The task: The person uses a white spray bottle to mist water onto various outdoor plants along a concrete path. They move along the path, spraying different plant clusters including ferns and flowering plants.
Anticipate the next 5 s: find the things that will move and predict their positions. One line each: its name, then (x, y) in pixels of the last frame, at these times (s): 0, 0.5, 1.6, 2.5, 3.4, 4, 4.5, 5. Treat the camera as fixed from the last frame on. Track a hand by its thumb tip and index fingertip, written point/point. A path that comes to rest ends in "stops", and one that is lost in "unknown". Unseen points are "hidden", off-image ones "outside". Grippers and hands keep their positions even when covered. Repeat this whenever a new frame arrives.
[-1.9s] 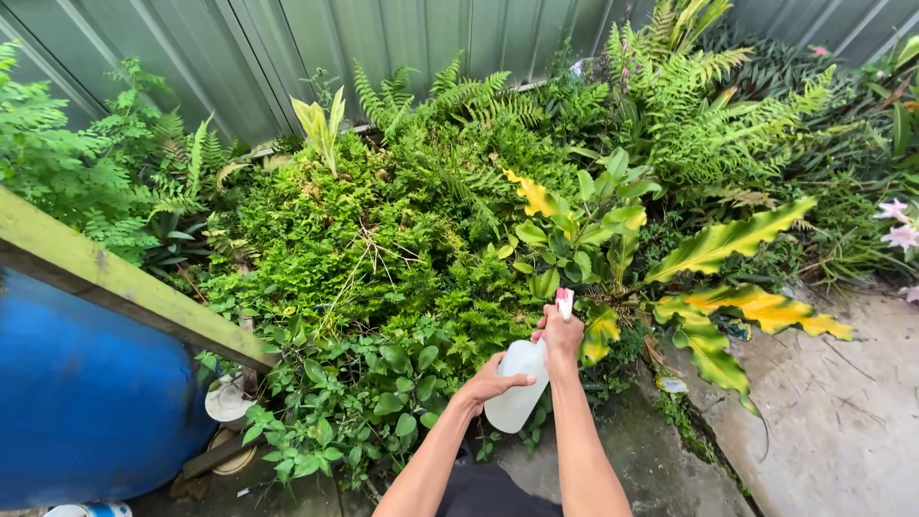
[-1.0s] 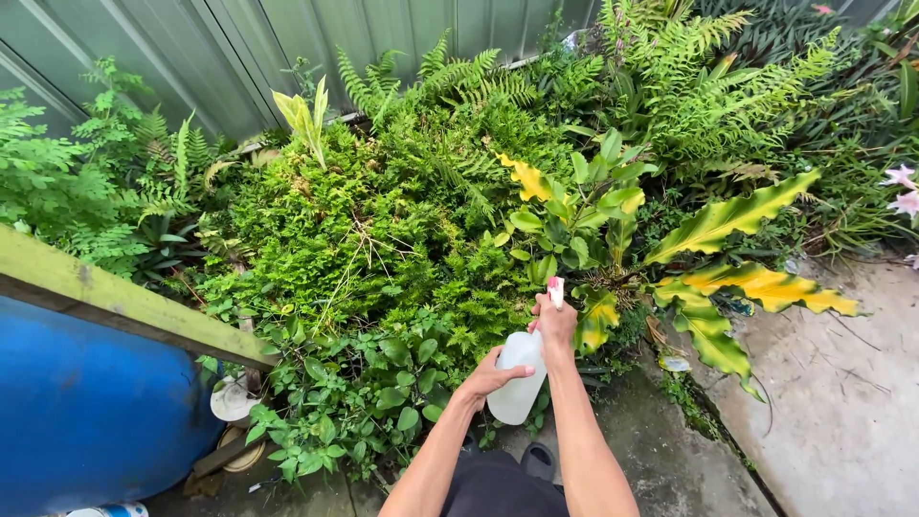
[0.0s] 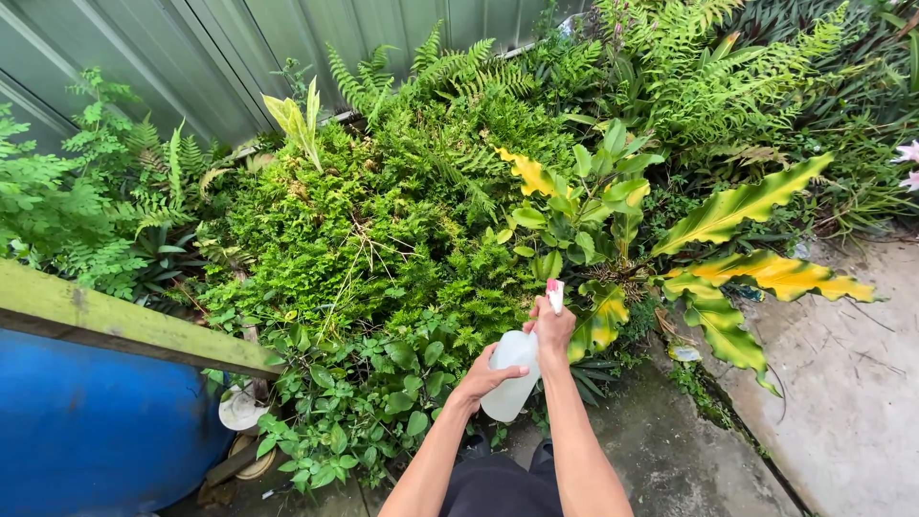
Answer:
white spray bottle with pink nozzle: (515, 363) (546, 353) (595, 385) (659, 478) outside outside outside outside
left hand: (527, 374)/(501, 347) (557, 363)/(526, 339) (607, 396)/(566, 368) (670, 493)/(624, 446) outside/(692, 512) outside outside outside
right hand: (538, 299)/(533, 306) (562, 289)/(556, 301) (594, 314)/(591, 317) (679, 406)/(675, 427) (723, 465)/(712, 458) outside outside outside

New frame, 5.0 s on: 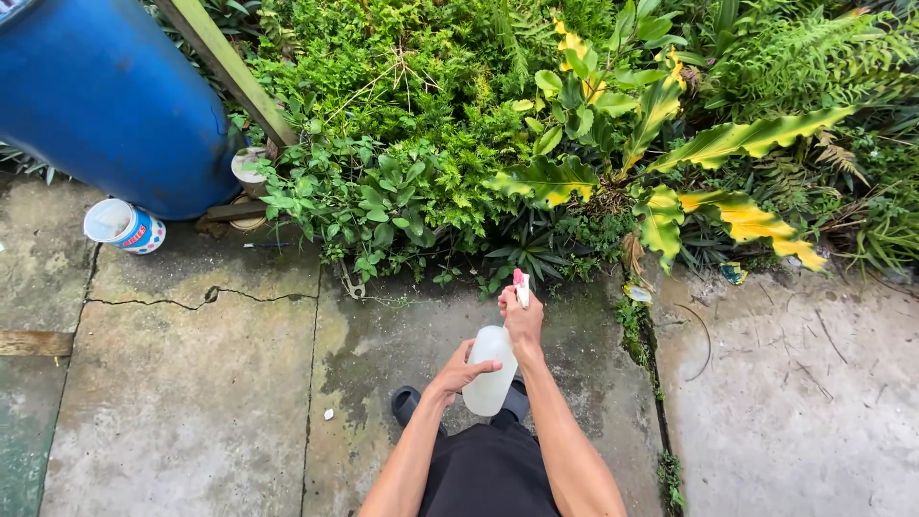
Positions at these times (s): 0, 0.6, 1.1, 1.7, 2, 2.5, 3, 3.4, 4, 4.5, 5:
white spray bottle with pink nozzle: (492, 358) (518, 358) (468, 395) outside outside outside outside outside outside outside outside
left hand: (499, 363)/(481, 341) (526, 364)/(501, 343) (480, 405)/(452, 379) outside/(289, 513) outside outside outside outside outside outside outside
right hand: (505, 292)/(502, 297) (512, 292)/(510, 297) (448, 335)/(449, 331) (228, 512)/(235, 499) outside outside outside outside outside outside outside

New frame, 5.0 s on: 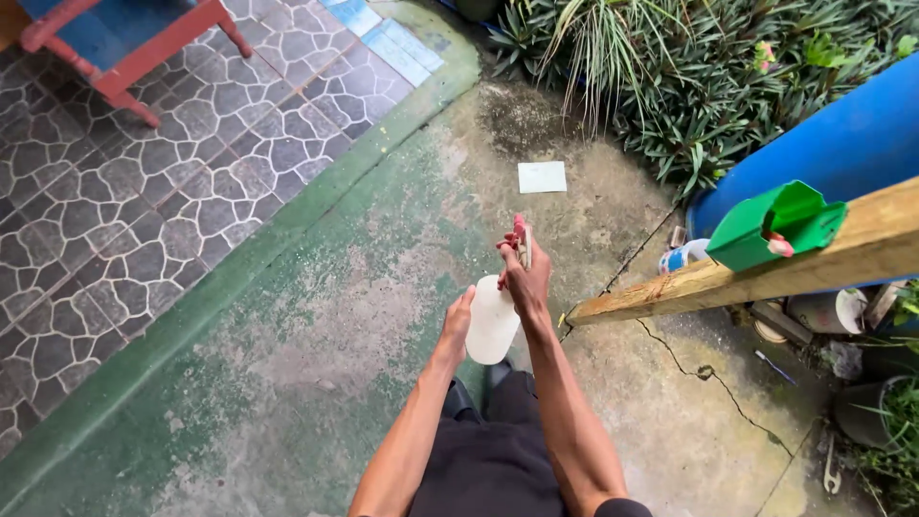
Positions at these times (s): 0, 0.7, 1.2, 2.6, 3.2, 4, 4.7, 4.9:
white spray bottle with pink nozzle: (494, 310) (513, 148) (544, 87) outside outside outside outside outside
left hand: (476, 285)/(488, 293) (502, 125)/(508, 143) (538, 65)/(545, 87) outside outside outside outside outside
right hand: (504, 245)/(505, 236) (525, 89)/(528, 89) (566, 27)/(572, 29) outside outside outside outside outside

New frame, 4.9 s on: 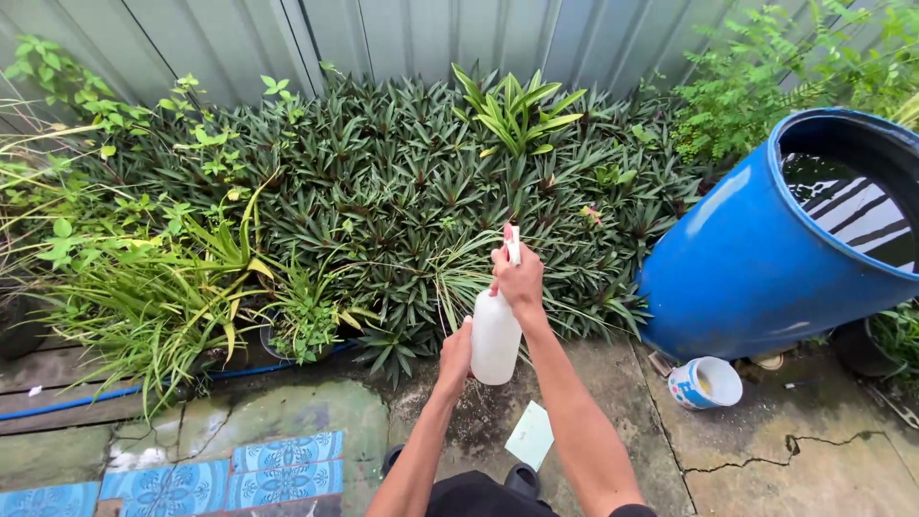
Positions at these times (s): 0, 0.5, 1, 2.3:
white spray bottle with pink nozzle: (497, 325) (487, 344) (483, 358) (484, 360)
left hand: (471, 320)/(475, 331) (465, 345)/(470, 355) (459, 354)/(474, 377) (458, 356)/(473, 377)
right hand: (495, 255)/(494, 261) (473, 276)/(478, 272) (470, 287)/(473, 278) (474, 292)/(479, 287)

